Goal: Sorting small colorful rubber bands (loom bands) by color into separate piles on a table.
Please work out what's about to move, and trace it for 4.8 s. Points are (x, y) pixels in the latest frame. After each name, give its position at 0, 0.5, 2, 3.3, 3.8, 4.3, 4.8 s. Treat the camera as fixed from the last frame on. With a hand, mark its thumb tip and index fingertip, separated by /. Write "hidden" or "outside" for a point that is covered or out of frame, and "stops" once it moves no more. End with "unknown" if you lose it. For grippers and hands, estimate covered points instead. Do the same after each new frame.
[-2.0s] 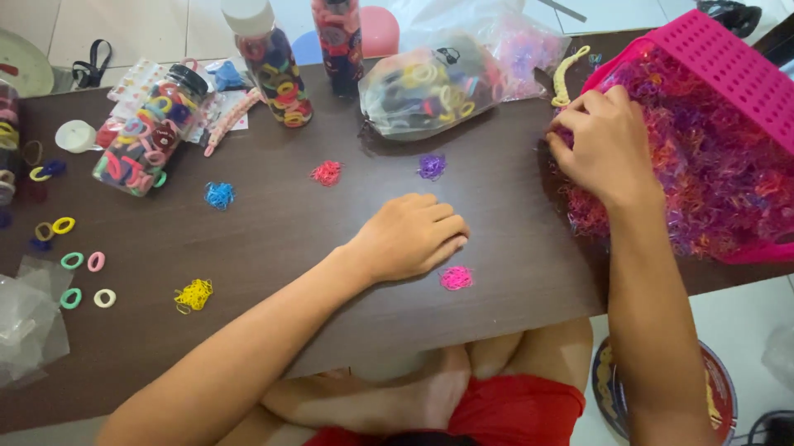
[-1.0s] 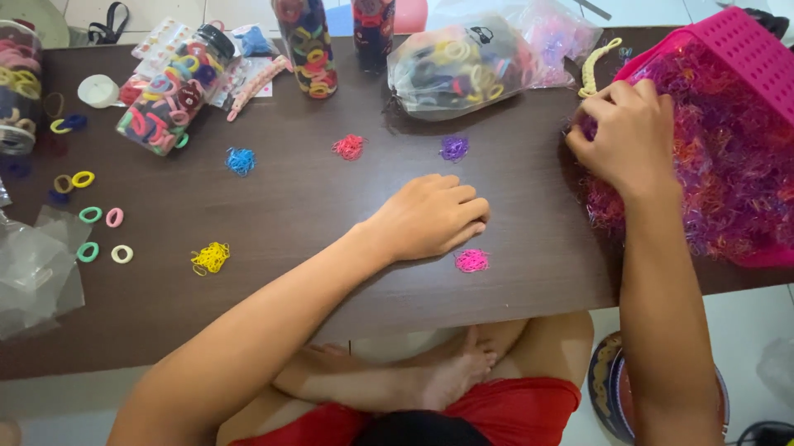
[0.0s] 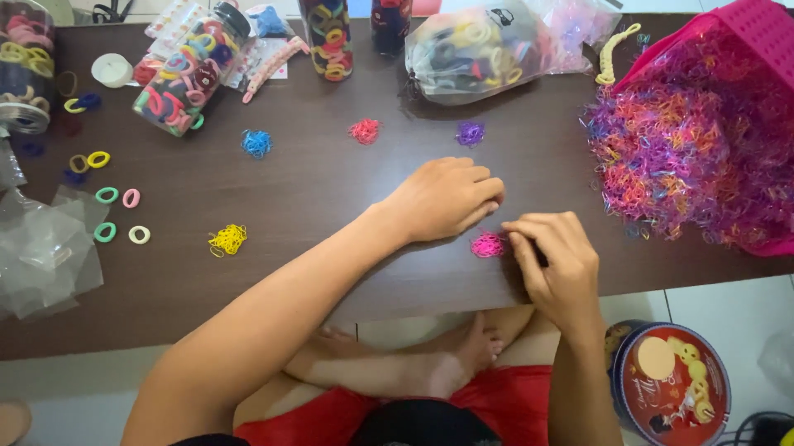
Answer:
small pink rubber band: hidden hidden hidden (633, 188) (510, 238) hidden hidden
left hand: (495, 199)/(487, 194) (483, 220)/(482, 217) (507, 221)/(504, 205) (504, 223)/(504, 202) (502, 199)/(500, 196) (498, 198)/(497, 198) (496, 192)/(501, 188)
right hand: (513, 231)/(504, 228) (515, 226)/(505, 218) (562, 199)/(565, 190) (636, 192)/(641, 185) (529, 231)/(526, 233) (503, 242)/(511, 222) (460, 250)/(497, 220)

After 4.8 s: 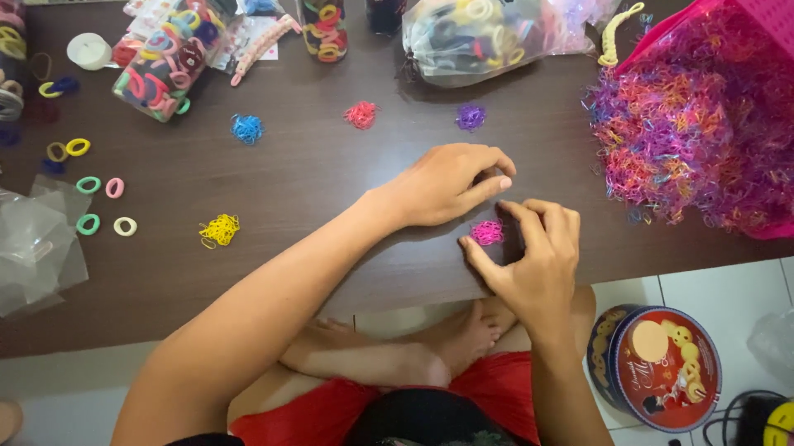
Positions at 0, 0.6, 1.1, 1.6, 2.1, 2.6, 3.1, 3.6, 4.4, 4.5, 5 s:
small blue rubber band: hidden hidden hidden (593, 88) (564, 87) (477, 118) (465, 117) (460, 105) (214, 126) hidden hidden
left hand: (502, 178)/(507, 174) (503, 179)/(510, 172) (502, 183)/(508, 172) (502, 189)/(500, 183) (503, 177)/(522, 146) (475, 125)/(478, 106) (465, 119)/(468, 102) (450, 105)/(448, 95) (196, 134)/(205, 121) (193, 128)/(200, 114) (196, 131)/(203, 120)
right hand: (463, 239)/(502, 207) (463, 233)/(477, 215) (603, 138)/(607, 117) (602, 98)/(610, 85) (578, 69)/(584, 70) (486, 117)/(483, 120) (481, 130)/(471, 122) (479, 130)/(470, 105) (481, 116)/(481, 99) stops

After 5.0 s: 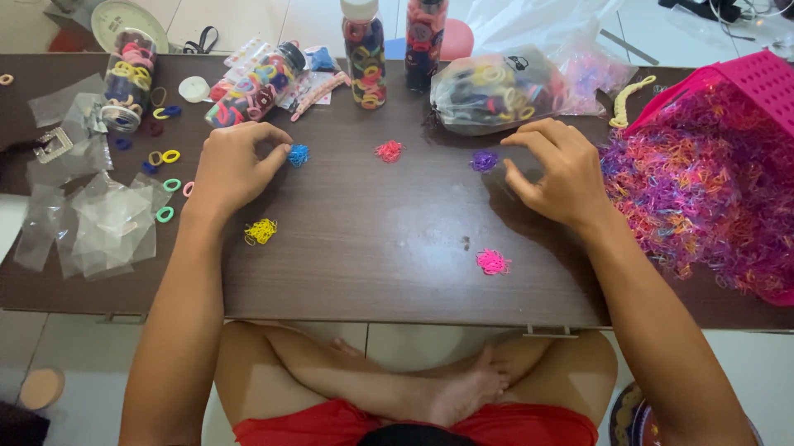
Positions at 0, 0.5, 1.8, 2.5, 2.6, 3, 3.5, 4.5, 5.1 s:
small red rubber band: hidden hidden hidden hidden hidden hidden (586, 153) (479, 188) (477, 186)
small purple rubber band: hidden hidden hidden hidden hidden hidden (586, 153) (479, 188) (481, 187)
left hand: (279, 151)/(285, 144) (282, 141)/(284, 129) (299, 154)/(297, 138) (298, 155)/(297, 141) (298, 155)/(296, 141) (297, 153)/(296, 139) (298, 153)/(296, 140) (406, 199)/(413, 178) (474, 188)/(465, 186)
right hand: (506, 154)/(506, 143) (599, 119)/(591, 111) (603, 145)/(614, 132) (609, 146)/(623, 150) (609, 141)/(621, 141) (586, 144)/(590, 144) (594, 156)/(598, 145) (484, 191)/(486, 184) (483, 188)/(491, 190)

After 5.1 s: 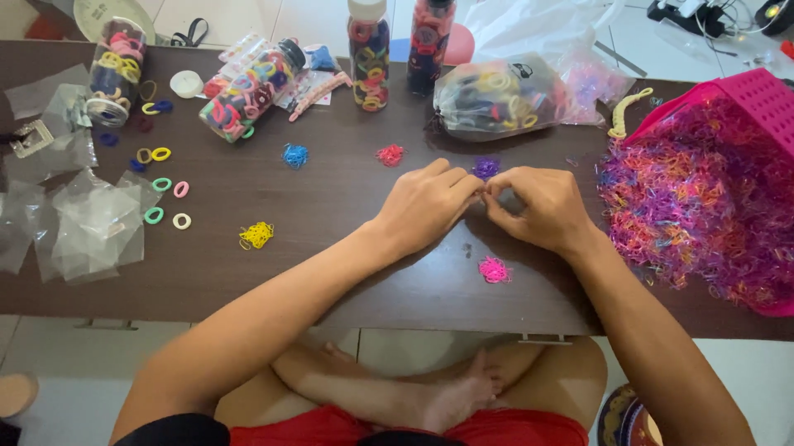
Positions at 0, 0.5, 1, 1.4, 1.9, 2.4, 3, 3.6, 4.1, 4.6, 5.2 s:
small red rubber band: (481, 190) (400, 132) (390, 142) hidden hidden hidden hidden hidden hidden hidden hidden
small purple rubber band: hidden hidden hidden hidden hidden hidden hidden hidden (596, 141) (507, 158) (491, 167)
left hand: (479, 191)/(470, 189) (399, 130)/(395, 127) (388, 132)/(381, 131) (407, 152)/(399, 138) (412, 152)/(404, 147) (413, 153)/(406, 146) (414, 153)/(408, 146) (415, 150)/(409, 142) (415, 150)/(409, 142) (481, 178)/(477, 159) (485, 170)/(481, 165)
right hand: (487, 192)/(495, 194) (490, 187)/(493, 182) (492, 187)/(497, 181) (511, 175)/(517, 169) (509, 174)/(516, 167) (511, 176)/(516, 167) (571, 142)/(567, 134) (616, 137)/(613, 127) (595, 137)/(605, 138) (513, 159)/(517, 158) (492, 170)/(493, 166)

